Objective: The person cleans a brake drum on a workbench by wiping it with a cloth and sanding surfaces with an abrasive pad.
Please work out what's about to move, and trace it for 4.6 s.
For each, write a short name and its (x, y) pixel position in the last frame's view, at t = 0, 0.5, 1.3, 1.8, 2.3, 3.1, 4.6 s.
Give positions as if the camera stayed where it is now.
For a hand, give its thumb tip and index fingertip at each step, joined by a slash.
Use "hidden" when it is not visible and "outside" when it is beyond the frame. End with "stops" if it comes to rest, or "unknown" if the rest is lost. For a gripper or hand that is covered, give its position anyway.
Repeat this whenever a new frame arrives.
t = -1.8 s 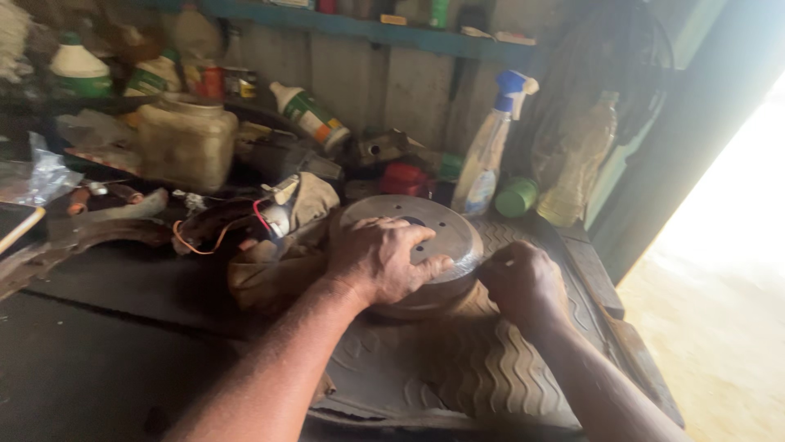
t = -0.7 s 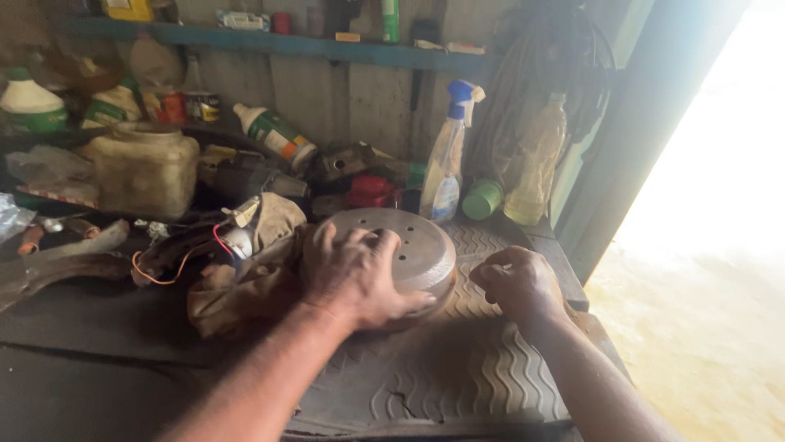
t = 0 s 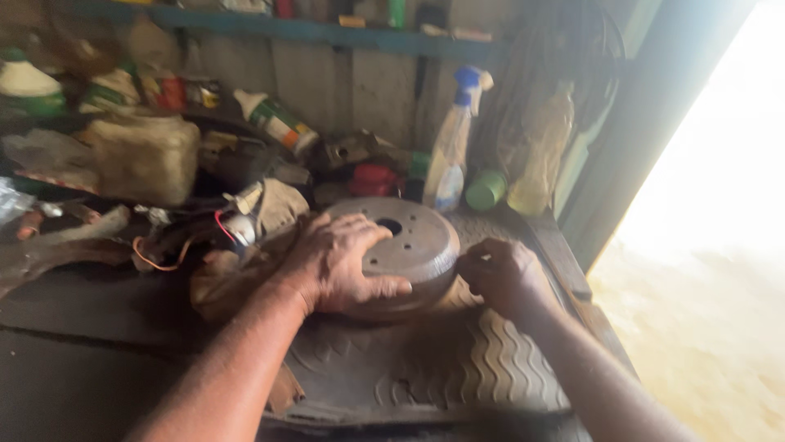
small abrasive pad: (460, 265) (457, 269) (456, 281) (457, 263) (453, 268) (459, 270) (451, 267)

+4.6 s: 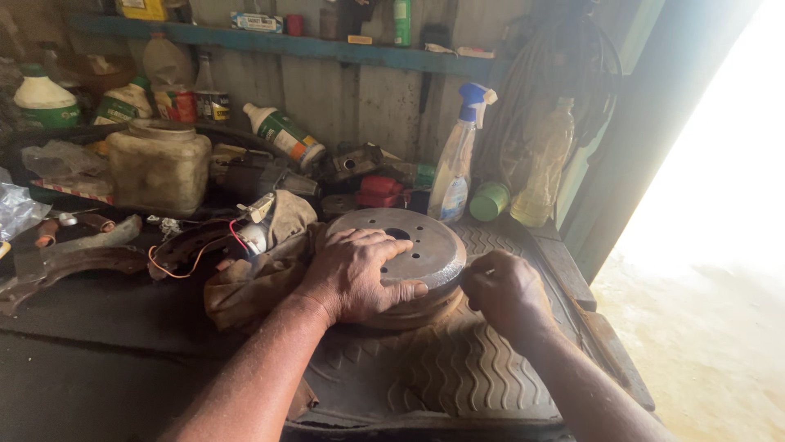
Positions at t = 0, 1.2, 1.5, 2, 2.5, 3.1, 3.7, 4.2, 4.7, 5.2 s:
small abrasive pad: (464, 277) (475, 271) (478, 275) (467, 281) (469, 282) (470, 280) (467, 288) (467, 278) (462, 293) hidden
left hand: (422, 291)/(404, 243) (448, 298)/(402, 237) (428, 307)/(403, 241) (424, 307)/(400, 241) (425, 308)/(401, 241) (425, 307)/(399, 241) (422, 306)/(398, 242) (423, 306)/(396, 240) (421, 307)/(398, 243) (410, 320)/(397, 239)
right hand: (467, 279)/(469, 275) (485, 272)/(484, 266) (475, 274)/(478, 273) (471, 280)/(476, 282) (474, 277)/(475, 277) (469, 278)/(475, 279) (475, 280)/(468, 282) (466, 279)/(469, 277) (475, 295)/(463, 283) (501, 279)/(494, 279)

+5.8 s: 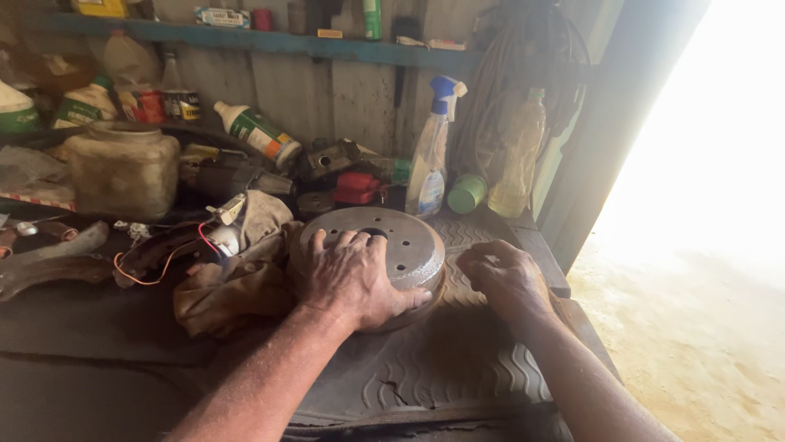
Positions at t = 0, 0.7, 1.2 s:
left hand: (425, 301)/(378, 242) (394, 264)/(372, 239) (392, 263)/(371, 239)
right hand: (470, 263)/(470, 255) (452, 272)/(457, 269) (447, 276)/(448, 277)

